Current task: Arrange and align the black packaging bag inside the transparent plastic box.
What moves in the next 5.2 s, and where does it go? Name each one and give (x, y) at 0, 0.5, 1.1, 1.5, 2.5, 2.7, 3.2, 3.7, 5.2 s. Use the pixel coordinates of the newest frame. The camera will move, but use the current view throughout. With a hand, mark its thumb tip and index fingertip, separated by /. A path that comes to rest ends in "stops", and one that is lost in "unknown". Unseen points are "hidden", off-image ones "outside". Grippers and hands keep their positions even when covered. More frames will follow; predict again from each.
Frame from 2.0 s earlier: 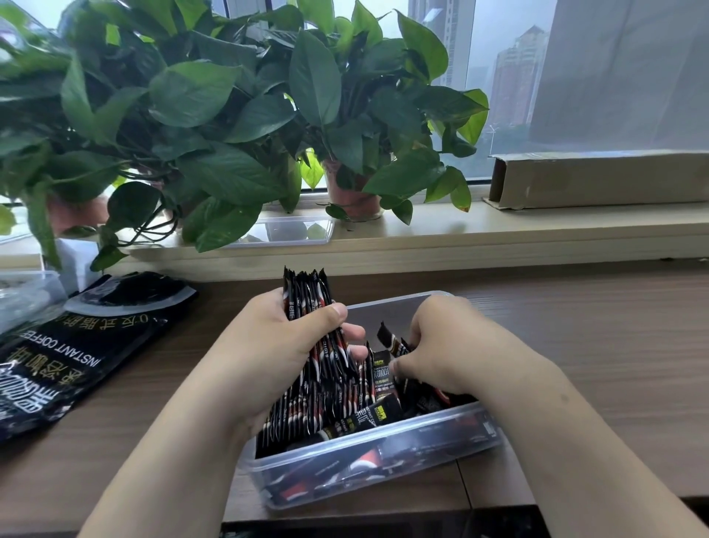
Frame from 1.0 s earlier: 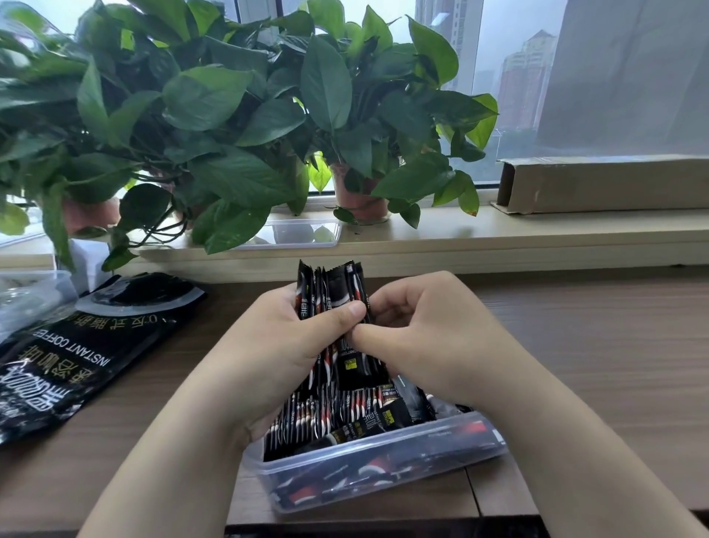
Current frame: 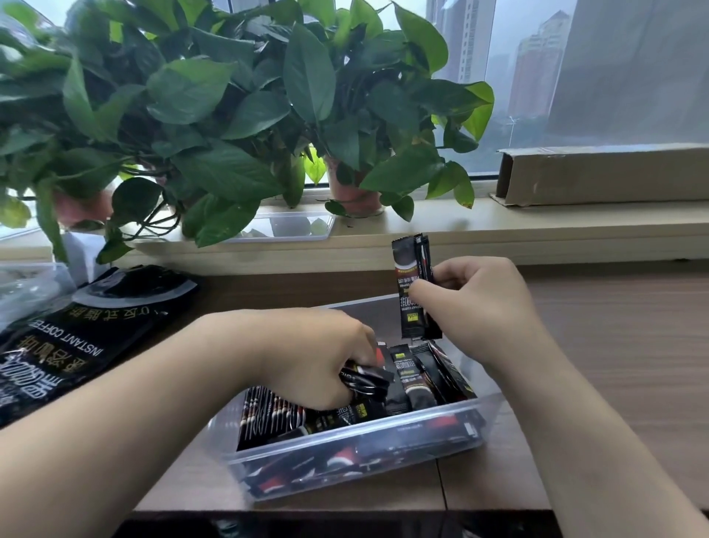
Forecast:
bundle of black coffee sachets: (361, 379) (362, 382) (349, 381) (365, 378) (368, 362) (356, 362) (353, 360) (340, 371) (332, 350)
small stack of black coffee sachets: (415, 286) (414, 290) (412, 293) (411, 293) (410, 296) (409, 296) (406, 298) (382, 346) hidden
left hand: (341, 390)/(359, 392) (346, 386)/(363, 381) (339, 386)/(354, 386) (327, 373)/(386, 372) (354, 365)/(364, 368) (341, 365)/(351, 378) (362, 372)/(349, 379) (344, 380)/(347, 381) (336, 365)/(369, 362)
right hand: (409, 280)/(418, 297) (408, 286)/(416, 299) (410, 288)/(415, 305) (410, 289)/(416, 304) (409, 293)/(420, 308) (409, 293)/(420, 307) (404, 297)/(414, 308) (386, 354)/(406, 364) (384, 329)/(362, 345)

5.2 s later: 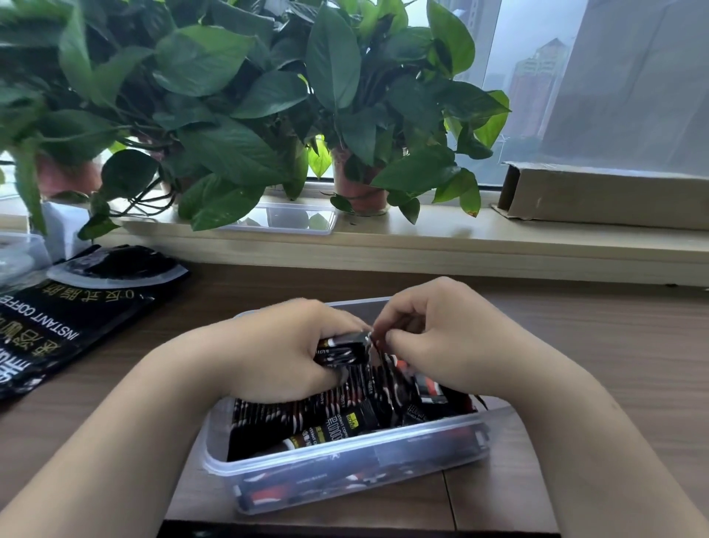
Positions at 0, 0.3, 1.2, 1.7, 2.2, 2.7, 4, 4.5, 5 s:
bundle of black coffee sachets: (340, 351) (296, 264) (311, 273) (287, 256) (350, 299) (385, 347) (375, 371) (358, 377) (364, 339)
thin stack of black coffee sachets: hidden hidden (336, 293) (410, 273) (445, 275) (441, 279) (423, 294) (394, 339) (385, 370)
left hand: (344, 367)/(379, 366) (347, 246)/(319, 287) (358, 257)/(361, 276) (335, 254)/(314, 276) (392, 328)/(327, 323) (395, 371)/(380, 361) (351, 364)/(391, 378) (362, 382)/(386, 380) (387, 391)/(374, 346)
right hand: (397, 332)/(374, 348) (411, 299)/(391, 308) (338, 300)/(334, 312) (395, 271)/(401, 296) (434, 273)/(444, 297) (431, 276)/(443, 301) (420, 293)/(452, 321) (390, 354)/(428, 353) (379, 362)/(415, 376)

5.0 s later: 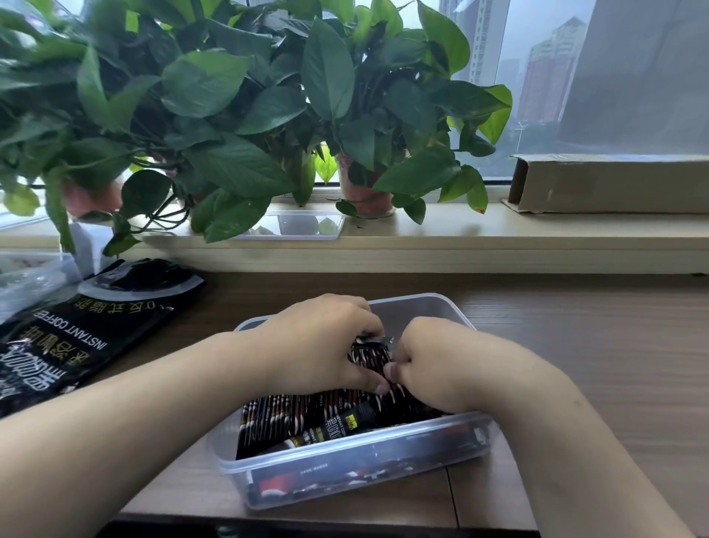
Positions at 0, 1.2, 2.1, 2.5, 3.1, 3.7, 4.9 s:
bundle of black coffee sachets: (368, 342) (397, 312) (439, 324) (437, 324) (419, 359) (409, 360) hidden
left hand: (390, 392)/(379, 348) (398, 331)/(381, 323) (363, 363)/(412, 377) (372, 383)/(414, 388) (378, 393)/(426, 385) (356, 387)/(397, 371) (356, 381)/(413, 386)
right hand: (383, 364)/(417, 378) (413, 322)/(403, 309) (445, 318)/(457, 328) (446, 318)/(455, 329) (416, 343)/(425, 356) (416, 361)/(420, 370) (422, 352)/(375, 352)

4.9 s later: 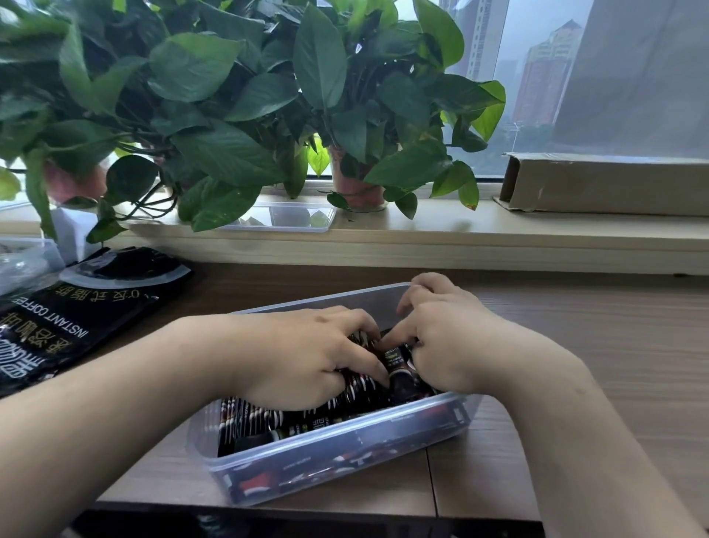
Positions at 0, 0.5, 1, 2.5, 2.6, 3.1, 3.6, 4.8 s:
handful of black and red coffee sachets: hidden hidden hidden (414, 373) (415, 372) (423, 384) (419, 391) (312, 321)
left hand: (340, 372)/(397, 378) (337, 368)/(397, 374) (335, 366)/(393, 370) (334, 368)/(383, 367) (332, 367)/(383, 368) (334, 368)/(390, 367) (336, 370)/(392, 368) (335, 320)/(338, 305)
right hand: (407, 345)/(361, 344) (407, 342)/(377, 359) (405, 346)/(391, 362) (420, 349)/(380, 379) (421, 346)/(381, 375) (396, 350)/(408, 376) (388, 356)/(434, 362) (308, 256)/(361, 317)

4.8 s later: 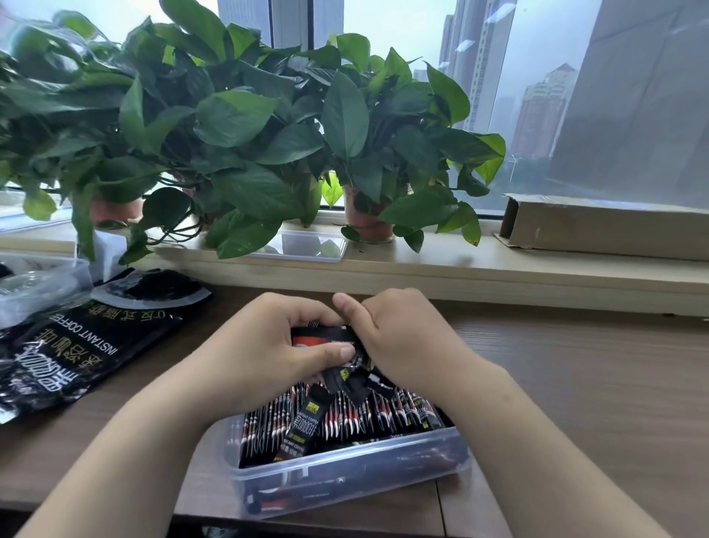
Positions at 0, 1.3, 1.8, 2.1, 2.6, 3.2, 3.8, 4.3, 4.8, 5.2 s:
handful of black and red coffee sachets: (338, 349) (353, 323) (340, 326) (341, 325) (360, 300) (325, 320) (322, 313) (323, 329) (322, 316) (318, 308)
left hand: (360, 351)/(361, 337) (332, 329)/(337, 314) (334, 307)/(351, 313) (348, 347)/(351, 313) (289, 287)/(278, 293) (320, 297)/(311, 296) (304, 292)/(305, 285) (310, 290)/(317, 293) (330, 290)/(323, 252) (325, 292)/(322, 273)
right hand: (335, 292)/(380, 348) (383, 323)/(373, 321) (360, 330)/(349, 301) (370, 322)/(365, 315) (396, 307)/(389, 297) (342, 324)/(345, 277) (352, 338)/(358, 264) (325, 336)/(335, 329) (310, 342)/(319, 290) (330, 318)/(311, 296)

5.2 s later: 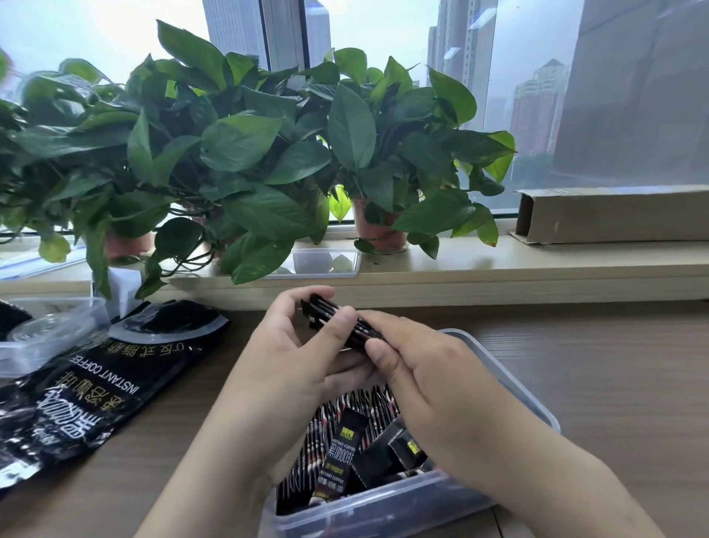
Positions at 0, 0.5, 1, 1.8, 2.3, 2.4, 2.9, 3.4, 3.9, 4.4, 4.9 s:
handful of black and red coffee sachets: (347, 327) (346, 345) (365, 348) (468, 315) (467, 317) (466, 317) (470, 312) (471, 316) (469, 322) (466, 361) (453, 400)
few loose black coffee sachets: (388, 455) (388, 455) (388, 455) (467, 415) (433, 390) (410, 388) (361, 452) stops
left hand: (353, 311)/(346, 290) (348, 312)/(347, 304) (361, 315)/(359, 308) (481, 422)/(413, 409) (432, 414)/(410, 390) (395, 402)/(384, 382) (417, 383)/(449, 400) (433, 403)/(448, 418) (432, 398)/(453, 417) (421, 405)/(440, 416) (425, 393)/(439, 395)
right hand: (362, 338)/(337, 315) (353, 364)/(351, 342) (372, 368)/(373, 362) (471, 319)/(475, 328) (470, 323)/(473, 330) (470, 323)/(473, 330) (474, 317)/(479, 325) (474, 322)/(478, 330) (473, 327)/(477, 335) (478, 377)/(504, 385) (447, 404)/(459, 403)

